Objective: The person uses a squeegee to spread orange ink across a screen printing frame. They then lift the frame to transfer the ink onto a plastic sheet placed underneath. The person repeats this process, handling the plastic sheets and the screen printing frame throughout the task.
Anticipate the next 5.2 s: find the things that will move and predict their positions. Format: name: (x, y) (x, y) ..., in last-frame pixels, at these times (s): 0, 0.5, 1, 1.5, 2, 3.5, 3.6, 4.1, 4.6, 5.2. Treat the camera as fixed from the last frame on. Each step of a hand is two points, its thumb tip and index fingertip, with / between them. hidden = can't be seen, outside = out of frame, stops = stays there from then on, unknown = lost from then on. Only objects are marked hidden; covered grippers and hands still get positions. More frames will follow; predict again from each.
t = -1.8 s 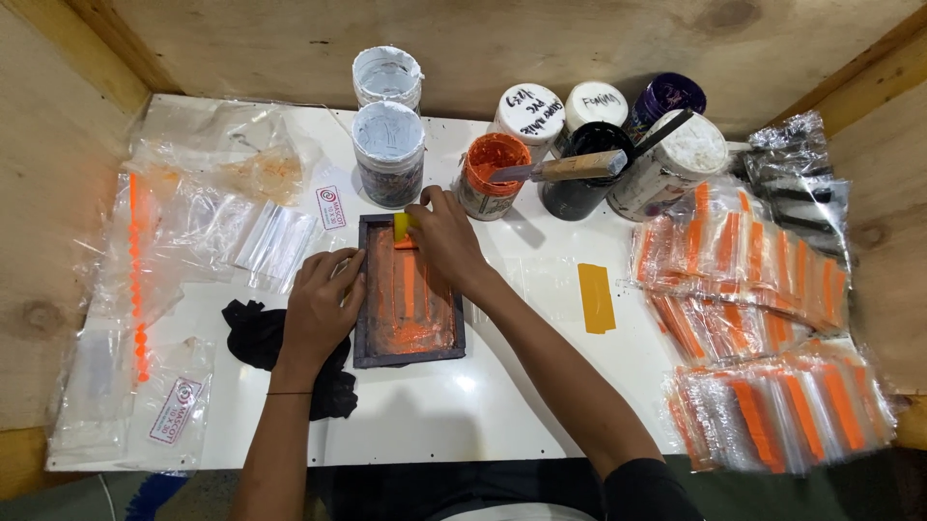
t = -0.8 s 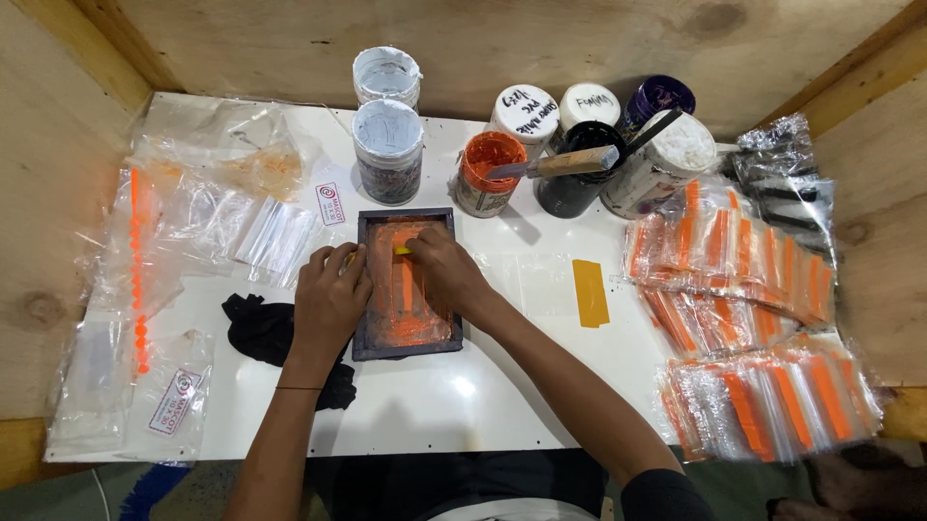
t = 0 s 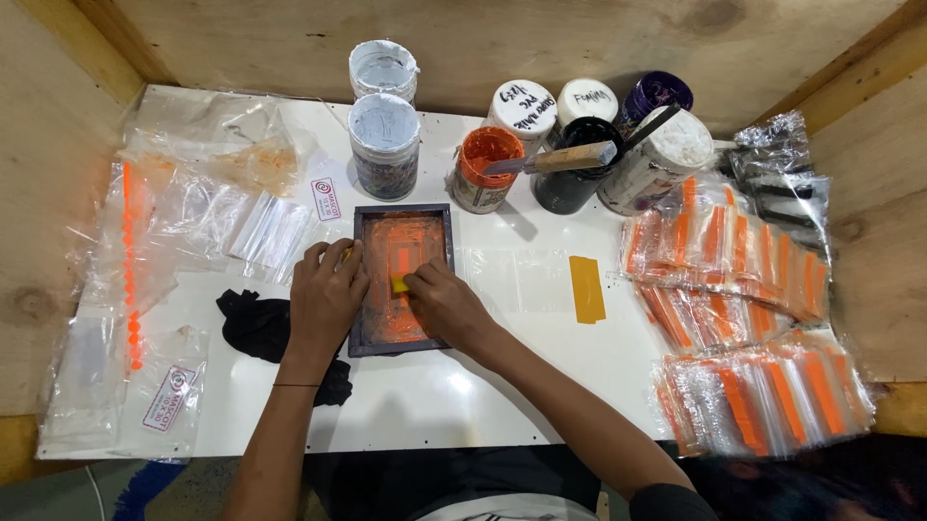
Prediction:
small yellow squeegee: (401, 285) (402, 324) (403, 231) (398, 240) (398, 277) (397, 231) (397, 237) (399, 280) (402, 321) (401, 220)
right hand: (408, 294)/(403, 286) (414, 329)/(407, 322) (419, 250)/(403, 232) (409, 257)/(398, 240) (408, 290)/(402, 280) (411, 248)/(398, 231) (415, 256)/(399, 236) (412, 294)/(400, 279) (418, 329)/(405, 320) (417, 228)/(396, 210)

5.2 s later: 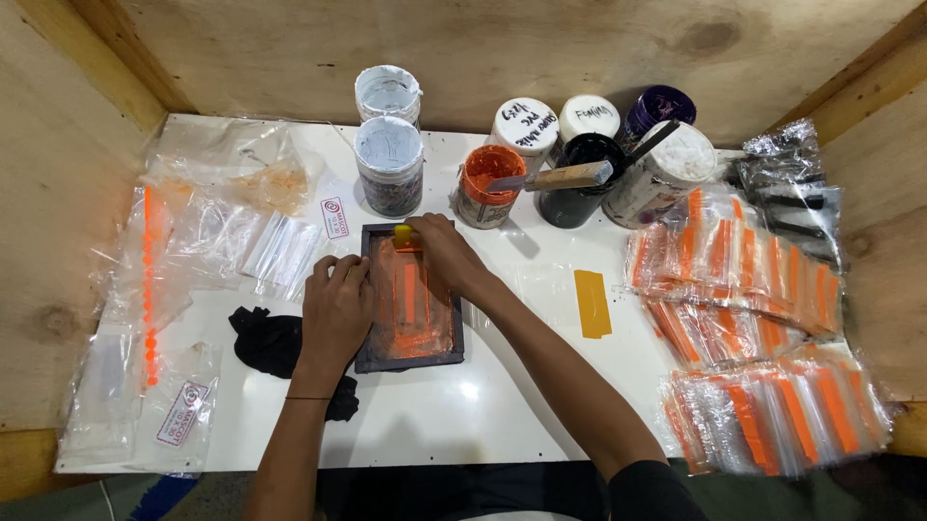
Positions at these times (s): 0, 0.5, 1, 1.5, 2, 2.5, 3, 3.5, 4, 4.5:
dark screen printing frame with orange mesh: (410, 295) (411, 294) (413, 294) (410, 290) (408, 288) (407, 288) (406, 289) (405, 288) (455, 300) (466, 294)
left hand: (363, 280)/(368, 263) (374, 279)/(368, 263) (372, 282)/(358, 270) (369, 280)/(360, 274) (366, 279)/(359, 274) (365, 279)/(358, 274) (364, 280)/(357, 274) (364, 279)/(356, 275) (413, 287)/(401, 283) (392, 291)/(389, 276)
right hand: (422, 243)/(402, 225) (478, 259)/(472, 251) (488, 290)/(483, 276) (490, 291)/(484, 276) (489, 290)/(483, 276) (490, 291)/(484, 276) (490, 292)/(483, 276) (491, 290)/(485, 275) (492, 284)/(503, 258) (506, 279)/(510, 256)

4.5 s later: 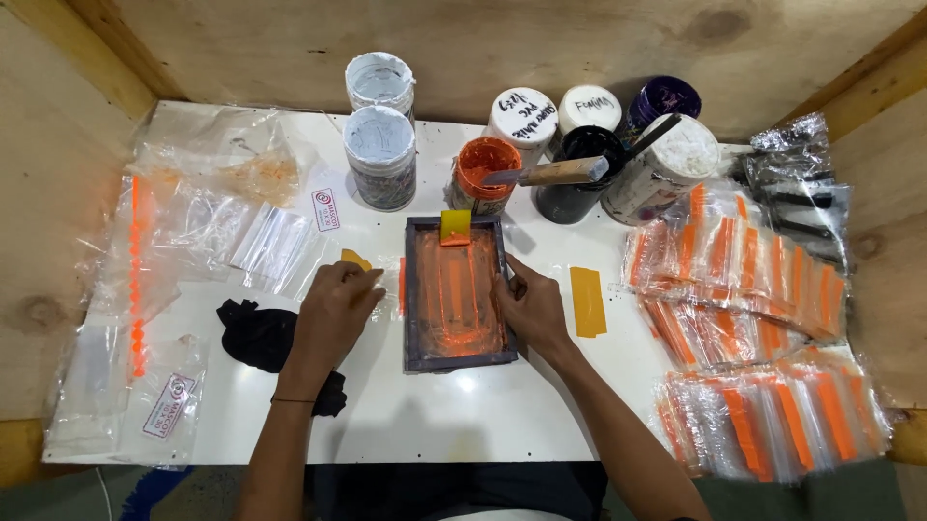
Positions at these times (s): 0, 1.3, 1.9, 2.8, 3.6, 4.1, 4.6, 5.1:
small yellow squeegee: (455, 227) (455, 227) (455, 227) (455, 227) (435, 233) (436, 255) (439, 293) (445, 336)
left hand: (381, 289)/(378, 273) (373, 304)/(372, 286) (372, 304)/(372, 286) (423, 335)/(426, 325) (435, 373)/(459, 362) (441, 372)/(459, 362) (445, 370)/(458, 360) (453, 373)/(458, 359)
right hand: (499, 278)/(504, 254) (483, 279)/(491, 257) (481, 280)/(489, 259) (478, 282)/(497, 257) (464, 236)/(444, 208) (447, 268)/(443, 259) (452, 315)/(444, 294) (468, 347)/(448, 331)

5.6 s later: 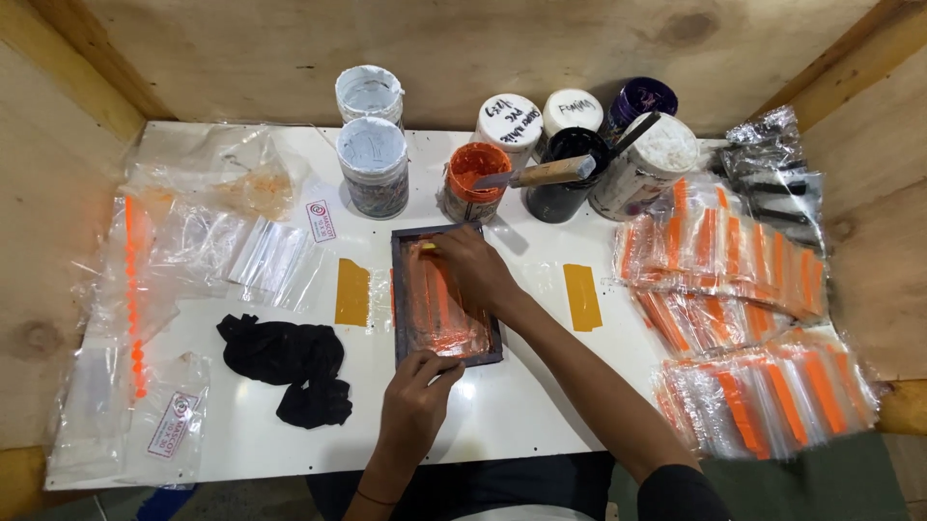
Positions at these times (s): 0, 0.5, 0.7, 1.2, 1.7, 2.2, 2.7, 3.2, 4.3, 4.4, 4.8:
small yellow squeegee: (427, 246) (435, 304) (447, 324) (443, 261) (450, 286) (446, 244) (459, 277) (458, 317) (436, 255) (433, 260) (436, 298)
right hand: (433, 263)/(424, 245) (450, 321)/(437, 302) (462, 339)/(450, 322) (458, 268)/(444, 256) (459, 304)/(452, 283) (455, 251)/(447, 237) (462, 290)/(460, 277) (472, 329)/(461, 312) (434, 264)/(432, 253) (433, 271)/(431, 259) (449, 306)/(441, 292)

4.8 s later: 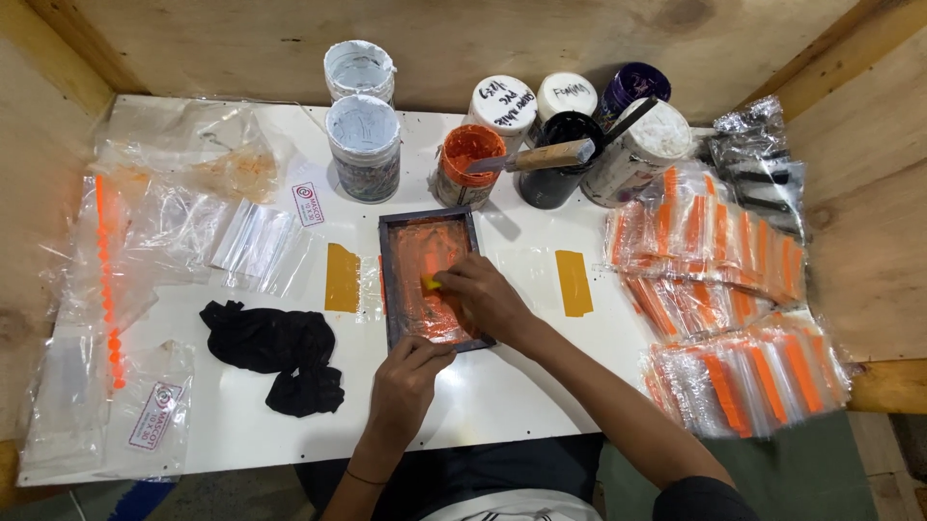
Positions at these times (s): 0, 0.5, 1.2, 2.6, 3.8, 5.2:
small yellow squeegee: (430, 284) (440, 299) (432, 218) stops
left hand: (444, 361)/(451, 347) (439, 355)/(453, 351) (438, 357)/(452, 354) (358, 278)/(363, 260) stops
right hand: (443, 292)/(435, 278) (446, 298)/(450, 319) (445, 219)/(449, 203) (466, 262)/(473, 239) stops

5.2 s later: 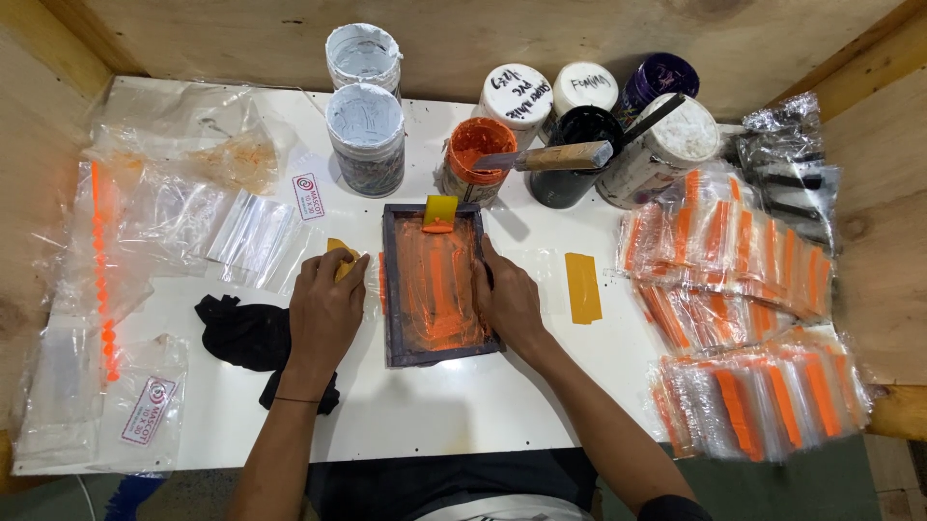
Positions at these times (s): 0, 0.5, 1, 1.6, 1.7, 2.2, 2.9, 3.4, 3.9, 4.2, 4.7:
small yellow squeegee: (439, 213) (439, 213) (439, 213) (439, 213) (439, 213) (439, 213) (439, 213) (439, 213) (439, 213) (439, 213) (488, 219)
dark screen printing frame with orange mesh: (440, 284) (443, 285) (490, 293) (498, 380) (495, 376) (495, 304) (492, 286) stops
left hand: (358, 277)/(368, 258) (358, 278)/(367, 258) (360, 278)/(365, 260) (385, 296)/(384, 282) (399, 312)/(400, 295) (437, 336)/(439, 314) (438, 325)/(439, 301) (439, 327)/(440, 303) (460, 338)/(464, 320) (487, 369)/(502, 356) (490, 367)/(500, 356)
right hand: (476, 264)/(484, 239) (480, 264)/(487, 238) (526, 271)/(531, 239) (538, 362)/(549, 325) (537, 359)/(546, 322) (527, 284)/(538, 255) (524, 267)/(535, 238) (522, 268)/(534, 240) (519, 268)/(538, 239) (524, 264)/(540, 241) (497, 212)/(498, 201)

